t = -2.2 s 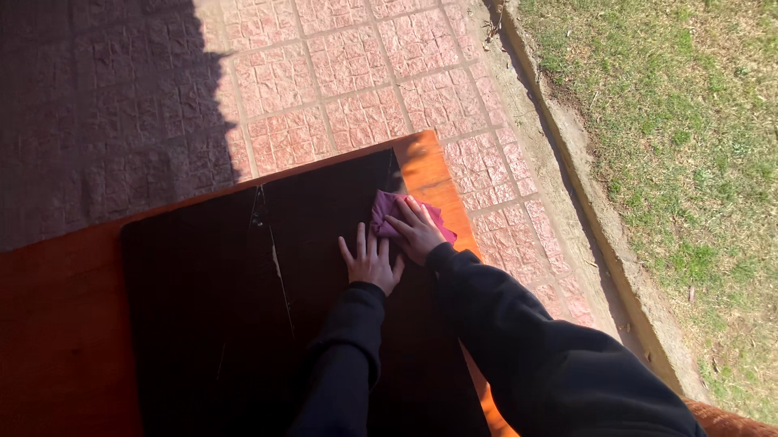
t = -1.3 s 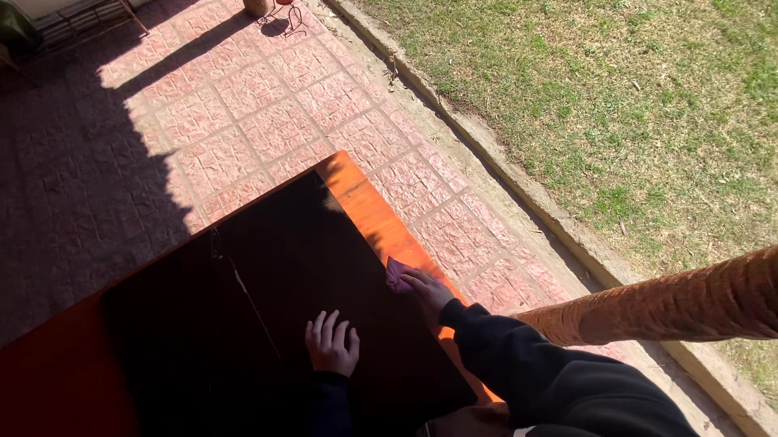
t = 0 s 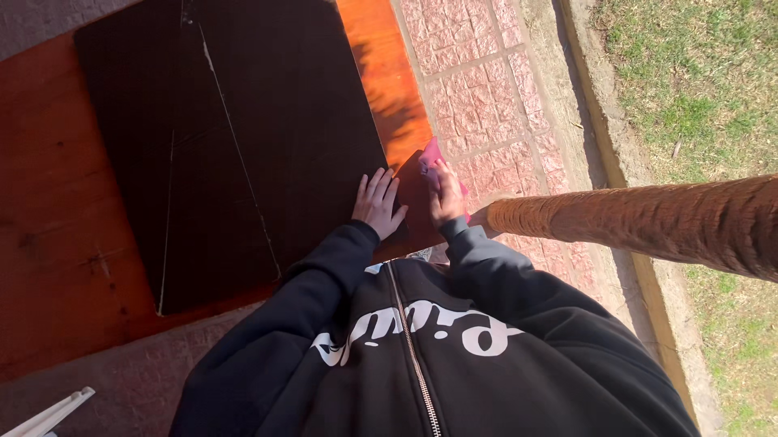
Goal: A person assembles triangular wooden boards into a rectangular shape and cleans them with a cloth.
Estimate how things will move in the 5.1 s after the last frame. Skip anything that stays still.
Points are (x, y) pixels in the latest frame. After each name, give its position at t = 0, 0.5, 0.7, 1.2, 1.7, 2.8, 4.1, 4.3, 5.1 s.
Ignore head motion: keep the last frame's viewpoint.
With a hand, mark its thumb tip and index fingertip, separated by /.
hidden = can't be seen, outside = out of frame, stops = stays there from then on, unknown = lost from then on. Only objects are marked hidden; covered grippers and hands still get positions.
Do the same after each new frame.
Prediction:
pink cleaning cloth: (432, 165) (424, 177) (418, 171) (414, 176) (413, 176) (421, 172) (422, 166) stops
left hand: (406, 206)/(398, 179) (401, 205)/(395, 175) (400, 204)/(396, 174) (402, 203)/(397, 173) (385, 211)/(378, 189) (333, 248)/(324, 231) (315, 267)/(308, 247) stops
right hand: (433, 186)/(433, 163) (411, 198)/(416, 175) (409, 183)/(414, 175) (404, 197)/(408, 172) (403, 201)/(409, 174) (409, 200)/(411, 171) (411, 197)/(414, 169) stops

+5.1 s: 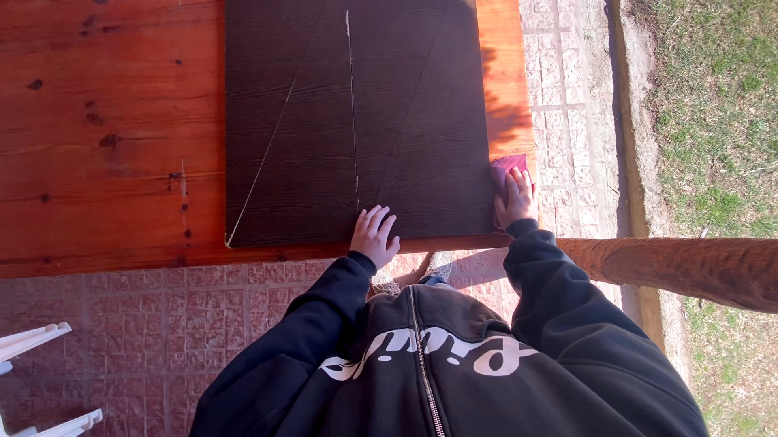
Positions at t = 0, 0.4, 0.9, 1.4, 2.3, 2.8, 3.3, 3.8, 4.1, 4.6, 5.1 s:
pink cleaning cloth: (509, 174) (511, 177) (516, 196) stops
left hand: (396, 238)/(396, 216) (389, 234)/(387, 214) (372, 241)/(371, 224) (364, 227)/(361, 212) (357, 214)/(352, 199) (307, 223)/(303, 208) (233, 219)/(225, 201) (245, 209)/(237, 190) (248, 208)/(239, 188) (245, 209)/(239, 189) (236, 214)/(236, 189)
right hand: (496, 197)/(506, 173) (492, 197)/(505, 173) (442, 218)/(445, 203) (419, 204)/(417, 191) (406, 187)/(403, 175) (360, 194)/(358, 182) (306, 213)/(306, 200) (307, 196)/(307, 183) (307, 194)/(306, 181) (305, 192)/(305, 180) (287, 193)/(292, 178)

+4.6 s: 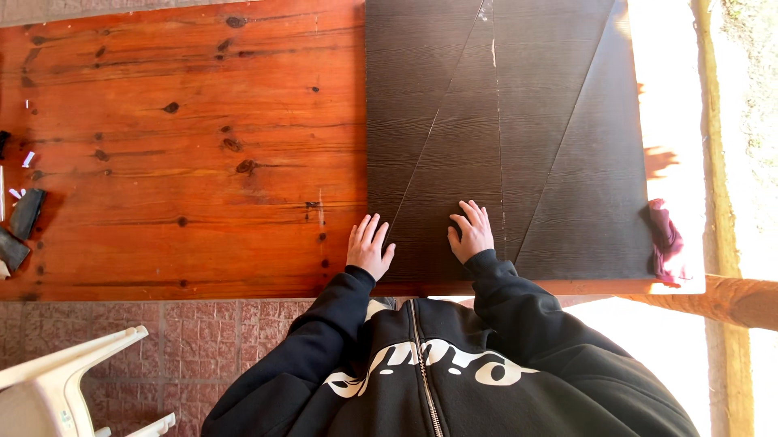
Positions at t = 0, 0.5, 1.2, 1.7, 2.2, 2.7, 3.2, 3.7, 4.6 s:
dark triangular board with rounded corner: (408, 87) (408, 87) (403, 85) (402, 81) (398, 79) (412, 84) (408, 85) (322, 90) (277, 101)
left hand: (394, 245)/(388, 224) (386, 250)/(386, 224) (379, 249)/(382, 224) (367, 246)/(375, 224) (367, 245)/(371, 220) (370, 184)/(361, 185) (375, 163)/(363, 178) (272, 191)/(269, 202) (236, 193)/(235, 203)
right hand: (450, 228)/(451, 216) (432, 228)/(438, 213) (428, 228)/(435, 212) (429, 227)/(436, 213) (408, 189)/(415, 178) (402, 159)/(404, 164) (402, 133)/(407, 125) (307, 160)/(314, 144) (279, 181)/(289, 179)

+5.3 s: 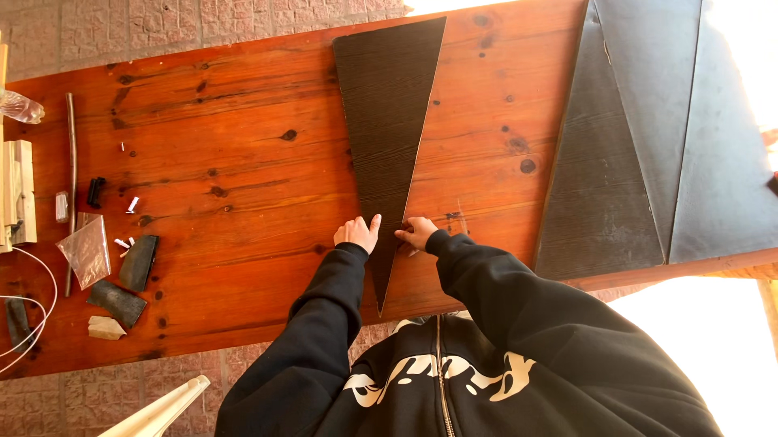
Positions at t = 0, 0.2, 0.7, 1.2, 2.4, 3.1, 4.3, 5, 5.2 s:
left hand: (379, 215)/(361, 229) (380, 215)/(362, 230) (381, 218)/(359, 230) (381, 262)/(364, 274) (541, 260)/(528, 268) (555, 232)/(541, 224) (572, 229)/(533, 231) (567, 217)/(530, 235) (571, 214)/(538, 231)
right hand: (389, 237)/(398, 235) (388, 239)/(397, 250) (395, 240)/(397, 244) (422, 268)/(419, 264) (601, 267)/(593, 263) (640, 212)/(638, 206) (618, 215)/(631, 190) stops

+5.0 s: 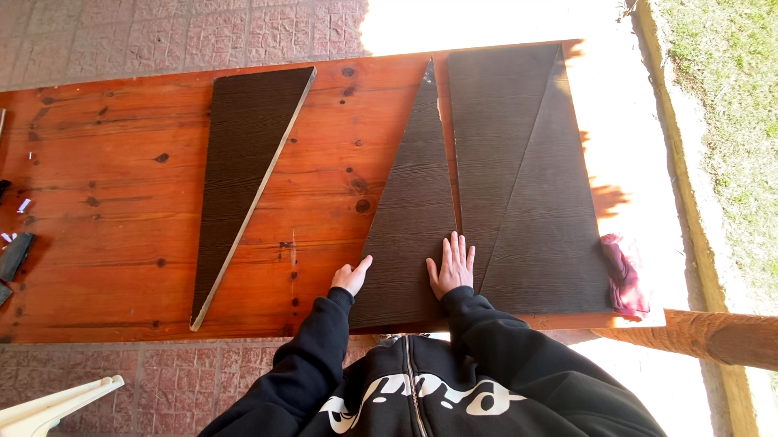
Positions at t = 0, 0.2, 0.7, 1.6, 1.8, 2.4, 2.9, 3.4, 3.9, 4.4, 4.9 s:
dark triangular board with chipped tip: (411, 233) (411, 233) (387, 229) (283, 256) (283, 246) (289, 243) (268, 241) stops
left hand: (373, 257)/(356, 272) (370, 254)/(356, 268) (339, 268)/(337, 284) (222, 288)/(224, 297) (196, 284)/(191, 283) (217, 273)/(206, 261) (218, 279)/(197, 260) (220, 284)/(197, 259) (226, 279)/(209, 269) (384, 286)/(380, 275) (465, 290)/(464, 275)
right hand: (427, 260)/(446, 238) (428, 257)/(443, 238) (428, 246)/(427, 242) (325, 274)/(334, 278) (323, 268)/(332, 273) (316, 265)/(328, 273) (283, 268)/(313, 278) (285, 269)/(315, 274) (340, 294)/(349, 292) (425, 311)/(429, 306) (478, 294)/(479, 293)

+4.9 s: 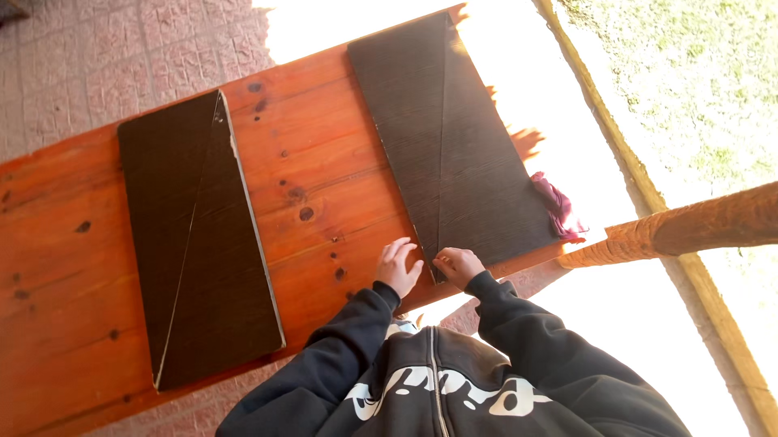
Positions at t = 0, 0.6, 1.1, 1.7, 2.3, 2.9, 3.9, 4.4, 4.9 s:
dark triangular board: (411, 112) (404, 105) (399, 104) (404, 122) (363, 140) (243, 223) (175, 191) stops
left hand: (420, 260)/(415, 247) (435, 246)/(422, 225) (414, 248)/(402, 225) (416, 201)/(405, 215) (376, 241)/(355, 257) (252, 354)/(241, 361) (136, 294)/(137, 305) (130, 287)/(129, 295) (137, 289)/(135, 298)
right hand: (435, 261)/(436, 259) (453, 226)/(453, 224) (444, 199)/(441, 201) (429, 156)/(427, 162) (381, 219)/(378, 202) (263, 319)/(260, 295) (160, 268)/(161, 253) (151, 257)/(169, 256) (140, 263)/(168, 263)

